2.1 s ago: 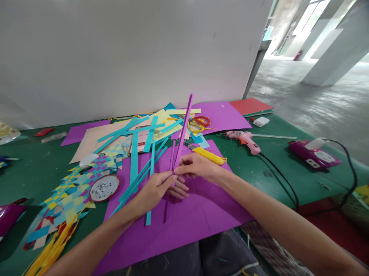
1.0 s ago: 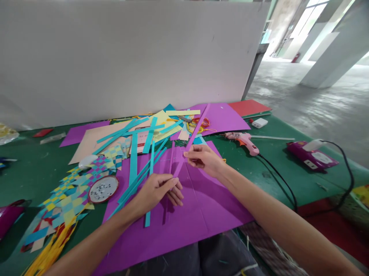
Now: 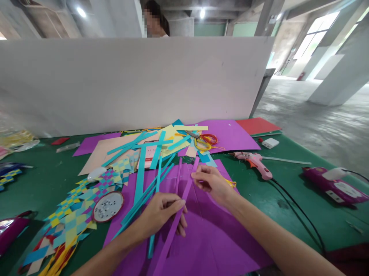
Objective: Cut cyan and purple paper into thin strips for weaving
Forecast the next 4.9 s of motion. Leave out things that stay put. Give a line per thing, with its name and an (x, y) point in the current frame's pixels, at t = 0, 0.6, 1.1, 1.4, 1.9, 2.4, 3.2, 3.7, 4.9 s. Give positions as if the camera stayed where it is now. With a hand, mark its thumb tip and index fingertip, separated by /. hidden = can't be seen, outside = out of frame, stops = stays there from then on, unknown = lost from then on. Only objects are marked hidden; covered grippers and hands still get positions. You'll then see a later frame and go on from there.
purple paper strip: (179, 212) (177, 209) (184, 209) (180, 211) (180, 211) (196, 185) (219, 192) (182, 210) (192, 191)
cyan paper strip: (157, 195) (157, 195) (157, 195) (157, 195) (157, 195) (157, 195) (157, 195) (157, 195) (155, 209)
left hand: (186, 200)/(185, 215) (185, 198)/(185, 210) (188, 201)/(189, 211) (190, 203)/(181, 210) (187, 201)/(183, 212) (188, 203)/(188, 214) (177, 193)/(180, 195) (182, 202)/(186, 188) (163, 183)/(167, 171)
right hand: (191, 177)/(201, 180) (208, 156)/(213, 165) (190, 182)/(195, 188) (185, 190)/(190, 199) (183, 189)/(190, 198) (204, 163)/(206, 170) (216, 155)/(214, 158) (187, 187)/(182, 168) (189, 179)/(184, 165)

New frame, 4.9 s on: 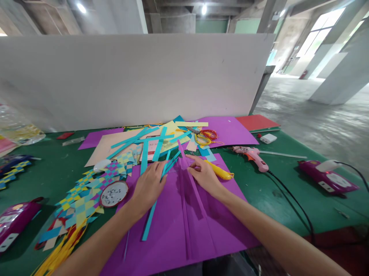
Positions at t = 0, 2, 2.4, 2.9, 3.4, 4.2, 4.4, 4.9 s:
cyan paper strip: (157, 195) (164, 187) (172, 196) (176, 203) (202, 170) (196, 172) (198, 173) (243, 146)
left hand: (165, 174)/(168, 162) (172, 170)/(171, 161) (184, 185)/(183, 173) (188, 187)/(186, 198) (187, 187)/(188, 197) (186, 187)/(187, 195) (187, 189)/(188, 198) (187, 193)/(182, 209)
right hand: (189, 169)/(184, 156) (206, 240)/(204, 234) (186, 179)/(192, 187) (187, 181)/(195, 186) (215, 155)/(225, 160) (194, 169)/(200, 183) (189, 179)/(193, 194) (228, 149)/(233, 160)

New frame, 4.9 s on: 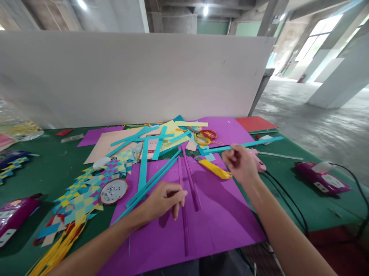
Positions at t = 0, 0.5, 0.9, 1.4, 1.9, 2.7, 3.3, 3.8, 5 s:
purple paper strip: (190, 177) (190, 177) (190, 177) (190, 177) (190, 177) (197, 185) (197, 156) (197, 161) (201, 163)
cyan paper strip: (242, 146) (200, 174) (201, 177) (196, 180) (184, 170) (168, 158) (148, 143) (159, 161) (162, 161)
left hand: (186, 191)/(181, 206) (188, 191)/(185, 204) (188, 194)/(181, 207) (184, 197)/(173, 208) (177, 182)/(172, 197) (166, 165)/(167, 165) (148, 153)/(148, 151) (165, 181)/(162, 173) (196, 188)/(197, 198)
right hand: (228, 148)/(232, 160) (192, 179)/(201, 193) (205, 169)/(214, 181) (221, 155)/(227, 163) (235, 145)/(235, 153) (196, 190)/(188, 187) (200, 167)/(198, 150) (197, 175)/(191, 159) (195, 179)/(199, 182)

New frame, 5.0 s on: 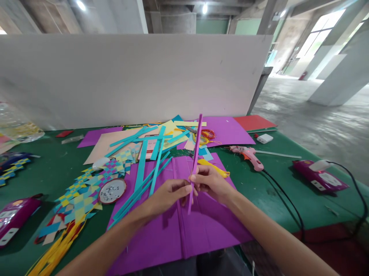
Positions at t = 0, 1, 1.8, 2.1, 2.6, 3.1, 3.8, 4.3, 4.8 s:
purple paper strip: (195, 163) (198, 170) (192, 196) (188, 186) (189, 192) (182, 197) (186, 183) (183, 183) (153, 162)
left hand: (192, 187)/(193, 198) (191, 192)/(191, 205) (194, 199)/(191, 214) (190, 190)/(187, 204) (191, 196)/(188, 211) (186, 201)/(176, 215) (187, 186)/(184, 200) (184, 177)/(177, 190) (149, 153)/(146, 164)
right hand: (190, 178)/(195, 181) (198, 169)/(209, 173) (229, 144)/(236, 151) (193, 184)/(195, 184) (195, 195)/(193, 196) (219, 170)/(220, 169) (190, 184)/(193, 186) (190, 190)/(190, 189) (188, 199)/(191, 196)

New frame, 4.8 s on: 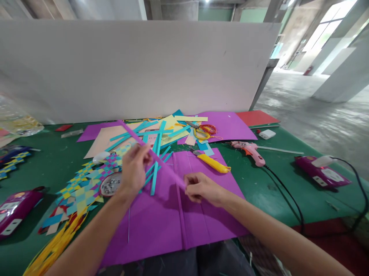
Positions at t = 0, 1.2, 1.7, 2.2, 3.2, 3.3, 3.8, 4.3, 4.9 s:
purple paper strip: (154, 156) (159, 156) (126, 142) (152, 151) (152, 145) (153, 146) (152, 145) (151, 146) (128, 137)
left hand: (150, 147)/(146, 157) (161, 152)/(157, 164) (131, 138)/(126, 151) (167, 157)/(166, 162) (179, 167)/(174, 177) (179, 168)/(177, 176) (181, 170)/(177, 183) (181, 170)/(175, 184) (159, 149)/(156, 162)
right hand: (189, 192)/(192, 190) (185, 182)/(188, 181) (188, 181)/(192, 180) (186, 179)/(186, 180) (187, 179)/(186, 180) (187, 179)/(187, 180) (187, 179)/(186, 180) (187, 181)/(189, 182) (181, 181)/(182, 182)

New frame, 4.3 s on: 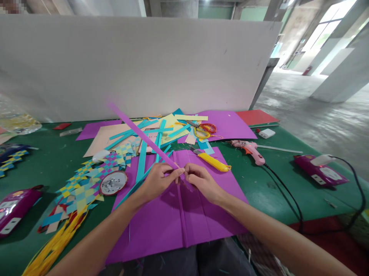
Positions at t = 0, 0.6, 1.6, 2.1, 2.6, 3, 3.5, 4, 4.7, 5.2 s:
purple paper strip: (152, 144) (128, 135) (180, 169) stops
purple paper strip: (180, 199) (180, 199) (184, 176) (185, 176) (174, 168) (139, 146) (175, 164) (185, 167) (181, 179) (167, 153)
left hand: (181, 168)/(176, 182) (159, 148)/(157, 160) (177, 161)/(178, 166) (181, 166)/(176, 174) (170, 157)/(165, 166) (135, 140)/(131, 150) (177, 161)/(170, 171) (182, 168)/(176, 179) (185, 187)/(176, 195) (172, 159)/(168, 161)
right hand: (188, 179)/(189, 180) (182, 180)/(183, 180) (188, 178)/(183, 169) (187, 175)/(190, 176) (187, 183)/(191, 182) (188, 186)/(189, 185) (182, 187)/(183, 187) (186, 179)/(188, 179) (213, 155)/(221, 158) (204, 157)/(202, 157)

